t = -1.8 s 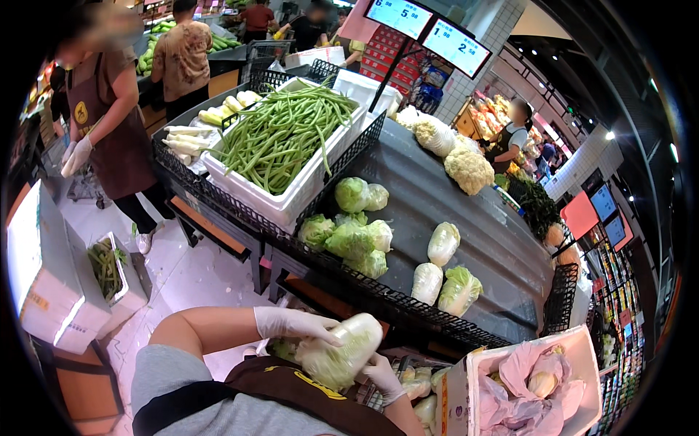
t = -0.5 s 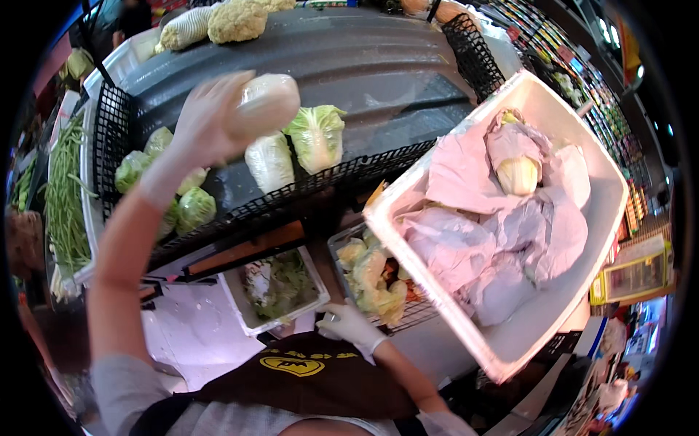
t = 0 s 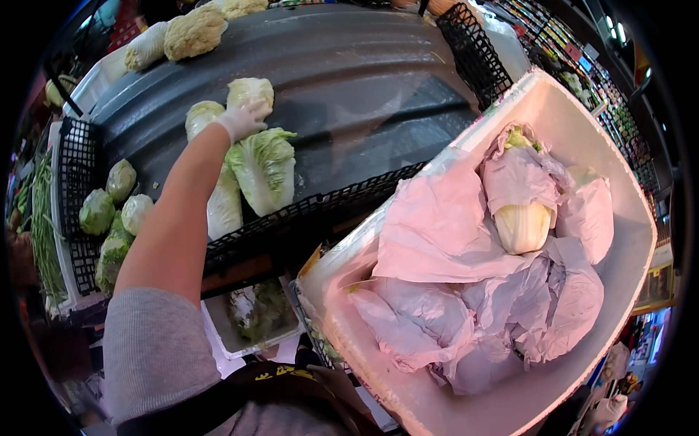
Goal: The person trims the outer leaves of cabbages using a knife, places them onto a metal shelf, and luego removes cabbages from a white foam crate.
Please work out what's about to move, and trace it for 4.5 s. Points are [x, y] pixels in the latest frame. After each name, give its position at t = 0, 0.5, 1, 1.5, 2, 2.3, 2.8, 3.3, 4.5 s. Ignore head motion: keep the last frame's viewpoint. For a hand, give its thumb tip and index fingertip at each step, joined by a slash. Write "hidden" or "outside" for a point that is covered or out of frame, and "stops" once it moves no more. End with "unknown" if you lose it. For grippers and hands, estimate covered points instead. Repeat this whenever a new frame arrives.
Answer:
large leafy napa cabbage: [521, 202] [521, 202] [521, 202] [521, 202] [521, 202] [523, 176] [499, 154] [542, 234] [218, 387]
pink wrapping paper: [522, 178] [522, 178] [514, 134] [527, 114] [571, 147] [547, 181] stops
left hand: [250, 128]/[264, 124] [440, 139]/[467, 123] [523, 145]/[525, 140] [623, 140]/[612, 139] [636, 232]/[643, 185] [512, 243]/[534, 243] [498, 221]/[524, 224] [615, 207]/[588, 146] [229, 369]/[208, 326]
right hand: [312, 378]/[309, 366] [314, 372]/[313, 358] [326, 398]/[332, 376] outside/[359, 435] outside/[360, 424] outside/[370, 421] outside/[410, 430] outside/[412, 421] [242, 342]/[229, 344]

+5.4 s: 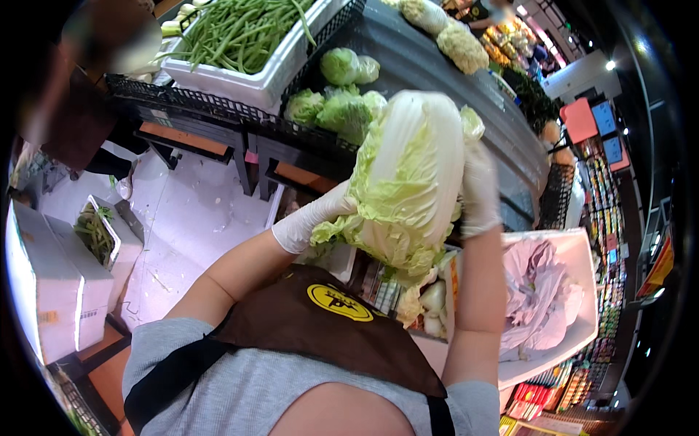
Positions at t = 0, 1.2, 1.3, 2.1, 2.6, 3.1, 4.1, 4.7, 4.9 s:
large leafy napa cabbage: [406, 180] outside outside [376, 74] outside [386, 101] [395, 160] [408, 76] [397, 71]
roll of plastic film: hidden [468, 127] [437, 130] [380, 148] [348, 159] [486, 101] [429, 70] [338, 105] [352, 199]
left hand: [378, 204]/[390, 170] [429, 133]/[294, 2] [417, 110]/[303, 16] [346, 90]/[259, 38] [355, 20]/outside [358, 122]/[312, 63] [360, 170]/[361, 138] [377, 115]/[377, 72] [375, 119]/[332, 44]
right hand: [459, 142]/[450, 133] [394, 114]/[530, 25] [395, 146]/[492, 9] [495, 108]/[503, 79] [322, 187]/[367, 93] [477, 83]/[464, 79] [423, 78]/[420, 73] [295, 125]/[332, 59] [330, 233]/[355, 142]

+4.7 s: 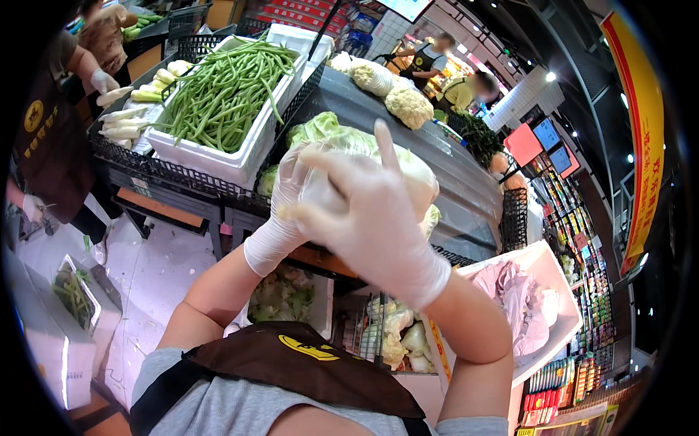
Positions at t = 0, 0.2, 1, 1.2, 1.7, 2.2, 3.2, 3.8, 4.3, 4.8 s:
large leafy napa cabbage: [366, 155] [357, 152] [318, 268] [322, 275] [308, 285] [296, 294] [389, 253] [419, 270] [407, 277] [414, 272]
roll of plastic film: [322, 194] [338, 261] [365, 310] [370, 319] [378, 333] hidden hidden hidden hidden hidden
left hand: [343, 189]/[341, 154] [342, 194]/[305, 134] [317, 267]/[294, 242] [320, 277]/[327, 242] unknown
right hand: [293, 211]/[315, 158] [323, 288]/[336, 219] [329, 305]/[322, 266] [333, 309]/[322, 272] [371, 327]/[353, 316] [329, 285]/[329, 274] [414, 291]/[373, 265] [429, 291]/[405, 278] [418, 301]/[399, 285] [434, 296]/[407, 281]

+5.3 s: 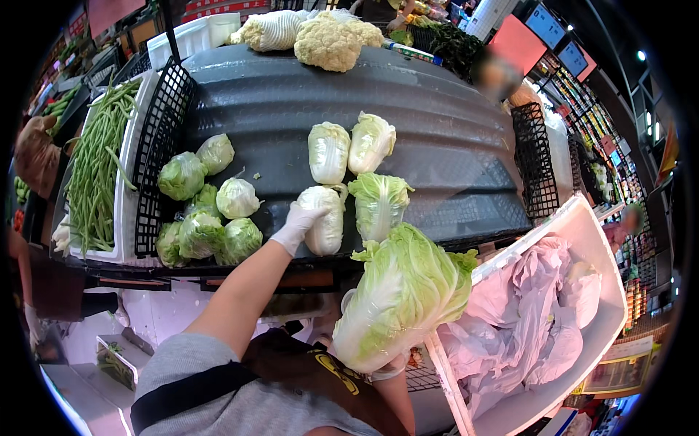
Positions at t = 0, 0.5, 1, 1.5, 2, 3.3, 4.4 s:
large leafy napa cabbage: [402, 296] [404, 291] [317, 201] [331, 206] [340, 197] [336, 210] [336, 210]
white wrapped napa cabbage: [321, 219] [263, 141] [251, 146] stops
small wrapped napa cabbage: [328, 153] [328, 153] [328, 153] [328, 153] [328, 153] [331, 142] [343, 145]
roll of plastic film: hidden [351, 299] [364, 288] [379, 274] [376, 297] hidden [353, 276]
left hand: [329, 208]/[320, 199] [273, 137]/[237, 125] [307, 218]/[316, 194] [325, 197]/[336, 200] [344, 206]/[328, 184] [339, 150]/[314, 130] [264, 141]/[232, 152]
right hand: [408, 335]/[384, 310] [403, 321]/[386, 299] [344, 223]/[363, 210] [354, 285]/[380, 260] [351, 318]/[371, 283] [376, 151]/[385, 148] [334, 291]/[352, 265]

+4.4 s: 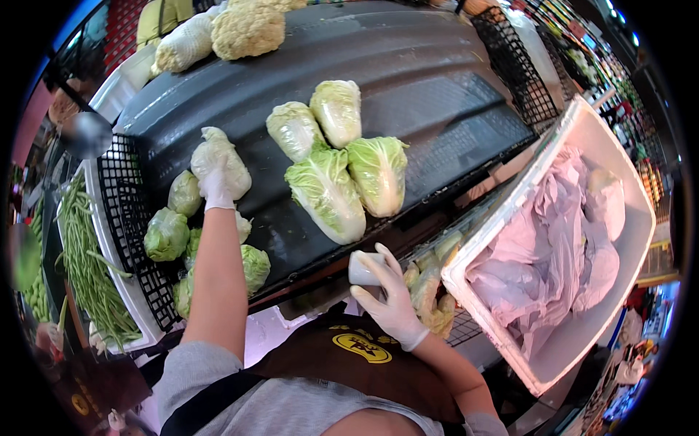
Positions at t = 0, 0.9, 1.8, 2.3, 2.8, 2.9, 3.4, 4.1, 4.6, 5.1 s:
white wrapped napa cabbage: [221, 165] [382, 96] [357, 100] [370, 107] stops
roll of plastic film: [367, 268] [433, 341] [548, 353] [544, 353] [542, 343] [544, 333] [553, 323] [549, 317] [557, 321] [559, 322]
white foam crate: [552, 242] [552, 242] [552, 242] [558, 247] [563, 244] [566, 242] [569, 235] [579, 262] stops
wire cart with cabbage leaves: [429, 294] [429, 294] [429, 294] [436, 326] [447, 317] [452, 308] [466, 303] [513, 319] stops
left hand: [227, 155]/[203, 178] [388, 87]/[362, 88] [371, 111]/[372, 107] [483, 263]/[492, 225] [490, 258]/[498, 236] [495, 251]/[502, 230] [511, 251]/[513, 234] [575, 273]/[592, 268] [615, 269]/[612, 259] [641, 260]/[640, 243]
right hand: [354, 291]/[362, 257] [427, 353]/[439, 334] [527, 354]/[552, 348] [538, 340]/[553, 336] [535, 332]/[548, 330] [537, 323]/[550, 321] [548, 312]/[555, 313] [541, 309]/[550, 310] [549, 322]/[557, 315] [552, 320]/[559, 315]

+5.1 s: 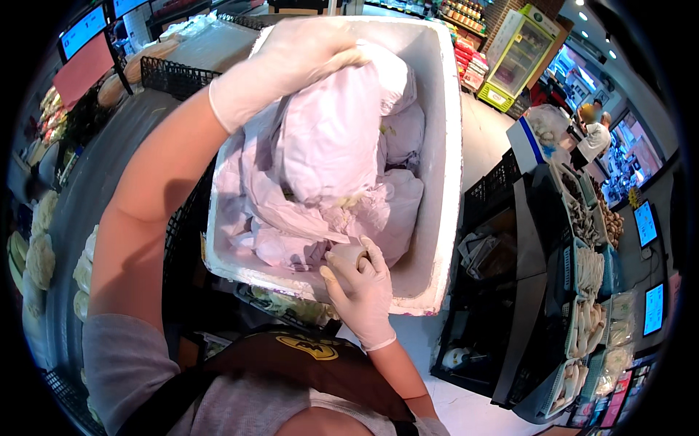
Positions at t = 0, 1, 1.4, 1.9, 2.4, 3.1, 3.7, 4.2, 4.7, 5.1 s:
pale green napa cabbage: [330, 136] [389, 138] [389, 138] [389, 138] [389, 138] [389, 138] [360, 204] [373, 201] [433, 165] [181, 272]
roll of plastic film: [347, 261] [352, 257] [357, 259] [364, 261] [364, 261] [363, 265] [382, 267] [389, 261] [392, 248] hidden
pink wrapping paper: [330, 136] [349, 89] [328, 92] [296, 107] [307, 97] [336, 19] [279, 72] stops
left hand: [366, 58]/[344, 48] [301, 44]/[276, 46] [284, 56]/[285, 49] [364, 172]/[350, 105] [370, 114]/[364, 108] outside [336, 247]/[324, 181] [350, 251]/[337, 183] [354, 258]/[342, 127] [169, 334]/[122, 308]
right hand: [329, 271]/[333, 257] [332, 263]/[339, 249] [337, 264]/[343, 249] [342, 264]/[347, 251] [343, 262]/[347, 249] [341, 266]/[347, 253] [368, 270]/[367, 258] [386, 243]/[375, 246] [412, 227]/[411, 193] [209, 271]/[203, 244]

